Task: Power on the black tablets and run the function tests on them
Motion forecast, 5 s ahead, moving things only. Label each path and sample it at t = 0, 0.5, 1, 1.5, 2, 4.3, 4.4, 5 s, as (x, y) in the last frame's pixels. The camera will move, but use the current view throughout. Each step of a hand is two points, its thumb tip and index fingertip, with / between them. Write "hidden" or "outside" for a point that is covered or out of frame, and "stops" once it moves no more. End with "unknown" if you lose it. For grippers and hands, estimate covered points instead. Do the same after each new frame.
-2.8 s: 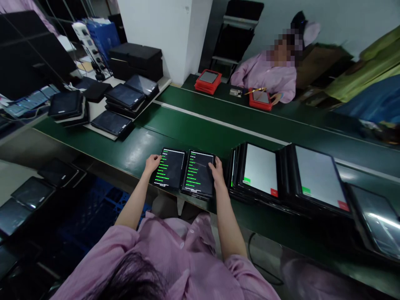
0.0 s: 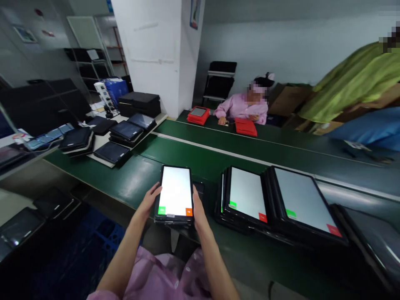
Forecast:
black tablet: (176, 193) (245, 183) (249, 186) stops
black tablet: (199, 192) (199, 192) (199, 192) (189, 200) (178, 196) hidden (173, 192) (173, 198)
left hand: (163, 187)/(162, 183) (228, 175)/(222, 164) (232, 176)/(228, 172) (174, 195)/(176, 195) (166, 195)/(168, 196) unknown

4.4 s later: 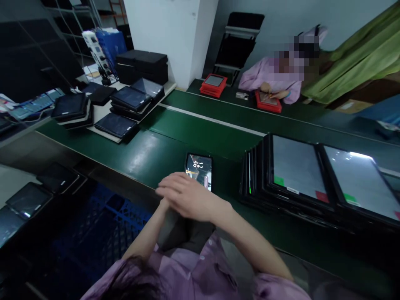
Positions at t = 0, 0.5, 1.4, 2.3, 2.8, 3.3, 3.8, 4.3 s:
left hand: (176, 177)/(185, 182) (180, 175)/(184, 179) (178, 175)/(183, 177) (179, 176)/(184, 179) (180, 177)/(184, 180) (180, 173)/(184, 175) (182, 168)/(185, 170) (182, 169)/(185, 171)
right hand: (172, 197)/(158, 193) (207, 179)/(217, 168) (215, 180)/(215, 170) (203, 192)/(212, 174) (205, 190)/(212, 174) (205, 179)/(213, 166) (208, 173)/(213, 162) (208, 173)/(213, 163)

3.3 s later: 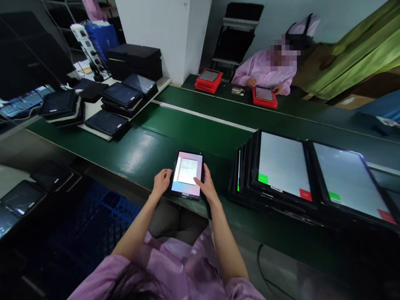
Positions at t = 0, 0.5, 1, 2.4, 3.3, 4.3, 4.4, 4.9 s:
left hand: (170, 169)/(174, 172) (172, 165)/(175, 167) (172, 166)/(175, 168) (172, 166)/(175, 168) (175, 168)/(175, 167) (173, 166)/(176, 168) (172, 166)/(176, 168) (175, 158)/(176, 161)
right hand: (194, 176)/(204, 163) (198, 169)/(204, 159) (198, 170)/(204, 160) (200, 172)/(194, 168) (202, 173)/(197, 168) (204, 170)/(202, 164) (208, 167)/(208, 161) (201, 159)/(206, 150)

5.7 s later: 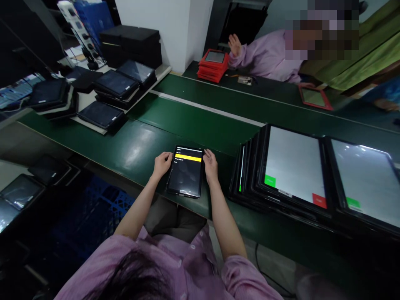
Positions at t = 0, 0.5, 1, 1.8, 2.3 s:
right hand: (202, 155)/(205, 149) (203, 155)/(204, 148) (198, 157)/(204, 148) (200, 152)/(203, 146) (194, 160)/(202, 147)

